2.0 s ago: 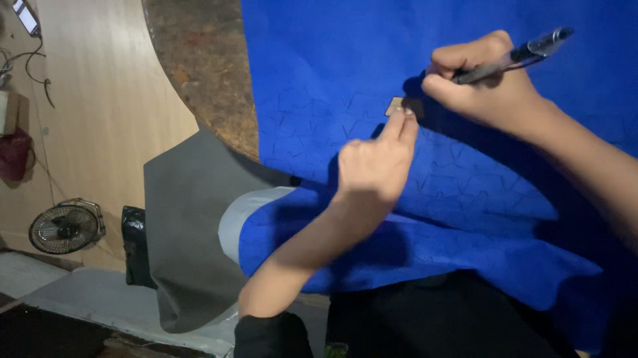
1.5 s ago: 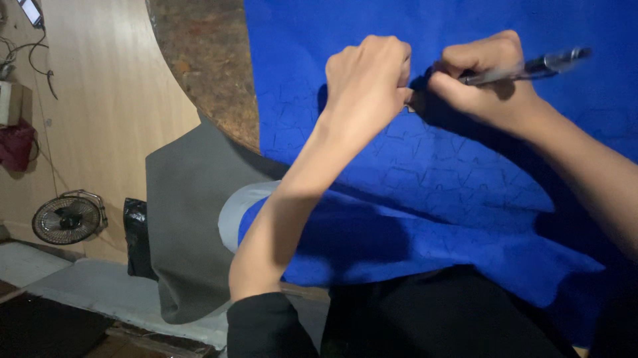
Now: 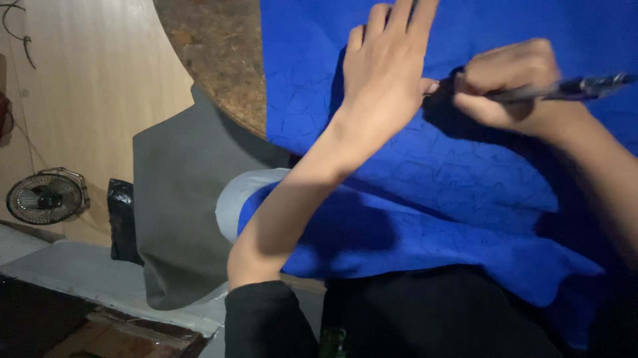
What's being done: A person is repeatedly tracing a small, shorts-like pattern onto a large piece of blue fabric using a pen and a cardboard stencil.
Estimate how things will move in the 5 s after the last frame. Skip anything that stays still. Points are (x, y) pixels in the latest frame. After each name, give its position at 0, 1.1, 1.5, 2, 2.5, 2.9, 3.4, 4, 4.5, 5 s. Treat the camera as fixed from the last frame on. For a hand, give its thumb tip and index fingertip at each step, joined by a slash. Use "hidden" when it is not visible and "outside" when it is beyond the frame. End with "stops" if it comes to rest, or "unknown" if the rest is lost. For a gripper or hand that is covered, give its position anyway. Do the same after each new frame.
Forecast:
black and clear pen: (543, 92) (533, 107) (526, 110) (518, 114) (508, 117) (586, 48) (594, 78) (544, 107) (551, 109) (563, 107)
small cardboard stencil: (431, 92) (431, 90) (431, 88) (431, 88) (423, 87) (429, 82) (460, 80) (463, 85) (460, 92) (462, 95)
left hand: (432, 86)/outside (434, 85)/outside (432, 86)/outside (433, 87)/outside (428, 85)/outside (436, 72)/outside (464, 60)/(459, 62) (419, 121)/(430, 43) (506, 180)/(485, 107) (514, 182)/(489, 102)
right hand: (444, 88)/(489, 107) (441, 77)/(477, 107) (437, 82)/(471, 109) (433, 83)/(472, 109) (419, 91)/(453, 112) (527, 14)/(543, 54) (536, 34)/(550, 42) (480, 104)/(469, 87) (485, 104)/(475, 86) (488, 98)/(482, 83)

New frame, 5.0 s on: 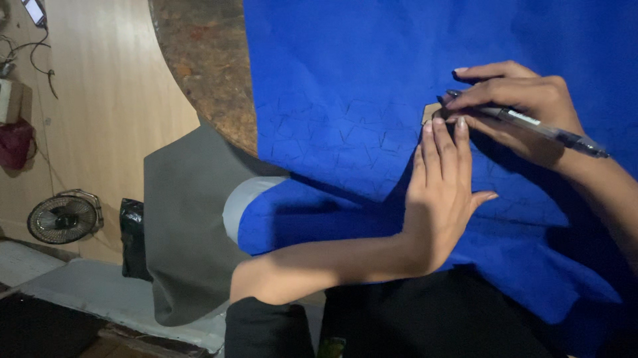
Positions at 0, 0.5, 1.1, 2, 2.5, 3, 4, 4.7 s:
black and clear pen: (526, 123) (553, 81) (515, 78) (497, 63) (499, 50) (503, 62) (551, 93) (549, 105)
left hand: (495, 193)/(460, 120) (506, 184)/(446, 123) (502, 181)/(447, 127) (506, 179)/(444, 128) (485, 170)/(446, 117) (433, 133)/(438, 131) (431, 96)/(439, 100) (444, 112)/(447, 102)
right hand: (458, 117)/(452, 103) (470, 70)/(473, 90) (424, 85)/(459, 113) (424, 77)/(459, 99) (433, 67)/(472, 86) (438, 70)/(475, 90) (465, 78)/(501, 107) (452, 101)/(503, 122)

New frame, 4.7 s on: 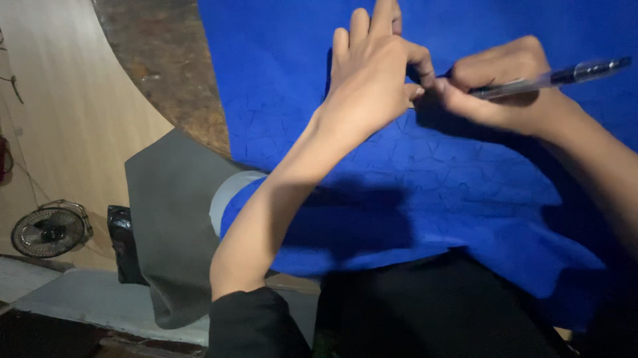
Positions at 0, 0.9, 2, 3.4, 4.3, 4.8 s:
black and clear pen: (538, 82) (537, 82) (517, 104) (514, 108) (585, 86) (504, 148)
small cardboard stencil: (420, 96) (422, 93) (418, 95) (414, 95) (411, 79) (395, 67)
left hand: (426, 95)/(429, 84) (422, 95)/(428, 86) (425, 95)/(427, 83) (426, 93)/(430, 80) (409, 103)/(412, 67) (399, 91)/(406, 55)
right hand: (433, 83)/(489, 103) (434, 77)/(478, 105) (426, 86)/(464, 107) (415, 103)/(436, 115) (534, 31)/(500, 56) (450, 136)/(438, 116)

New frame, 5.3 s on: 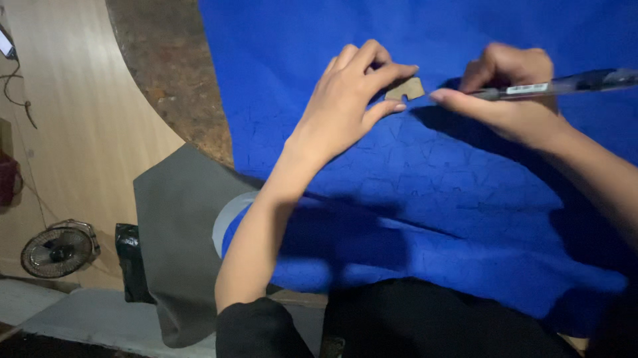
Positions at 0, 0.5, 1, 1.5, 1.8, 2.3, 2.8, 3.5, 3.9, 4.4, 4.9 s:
black and clear pen: (538, 89) (530, 98) (533, 91) (573, 52) (547, 86) (525, 109) (531, 104) (534, 101) (566, 72) (529, 60) (509, 74)
small cardboard stencil: (405, 91) (405, 91) (404, 91) (427, 94) (447, 102) (448, 95) (450, 101) (444, 102) (450, 99) (447, 114) (448, 122)
left hand: (404, 108)/(415, 67) (404, 110)/(417, 70) (403, 107)/(417, 72) (427, 108)/(430, 76) (445, 120)/(446, 61) (432, 134)/(431, 75) (469, 164)/(462, 116) (487, 177)/(463, 117) (517, 174)/(462, 110) (520, 173)/(459, 123) (518, 174)/(461, 129)
right hand: (433, 94)/(472, 97) (434, 97)/(483, 112) (438, 85)/(482, 109) (507, 20)/(512, 47) (458, 98)/(457, 83) (459, 110)/(448, 101) (461, 112)/(448, 94) (454, 105)/(448, 91) (478, 79)/(465, 60) (438, 80)/(482, 94) (429, 92)/(470, 103)

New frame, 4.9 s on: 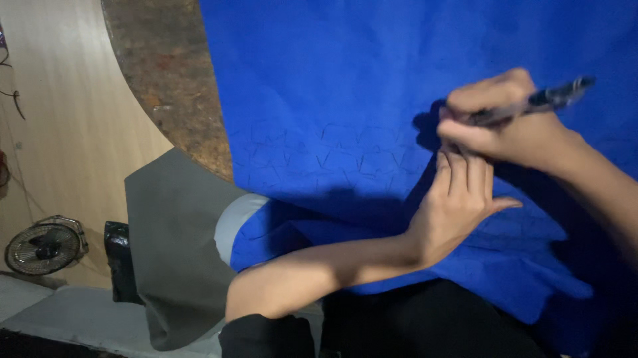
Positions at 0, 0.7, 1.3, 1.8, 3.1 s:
black and clear pen: (520, 107) (528, 89) (524, 83) (556, 84) (580, 113)
small cardboard stencil: (453, 146) (453, 131) stops
left hand: (522, 204)/(466, 156) (521, 200)/(466, 145) (495, 170)/(471, 144) (442, 121)/(449, 117) (453, 122)/(465, 119)
right hand: (436, 118)/(479, 133) (444, 99)/(485, 114) (454, 102)/(483, 113) (474, 96)/(509, 108) (486, 113)/(533, 131)

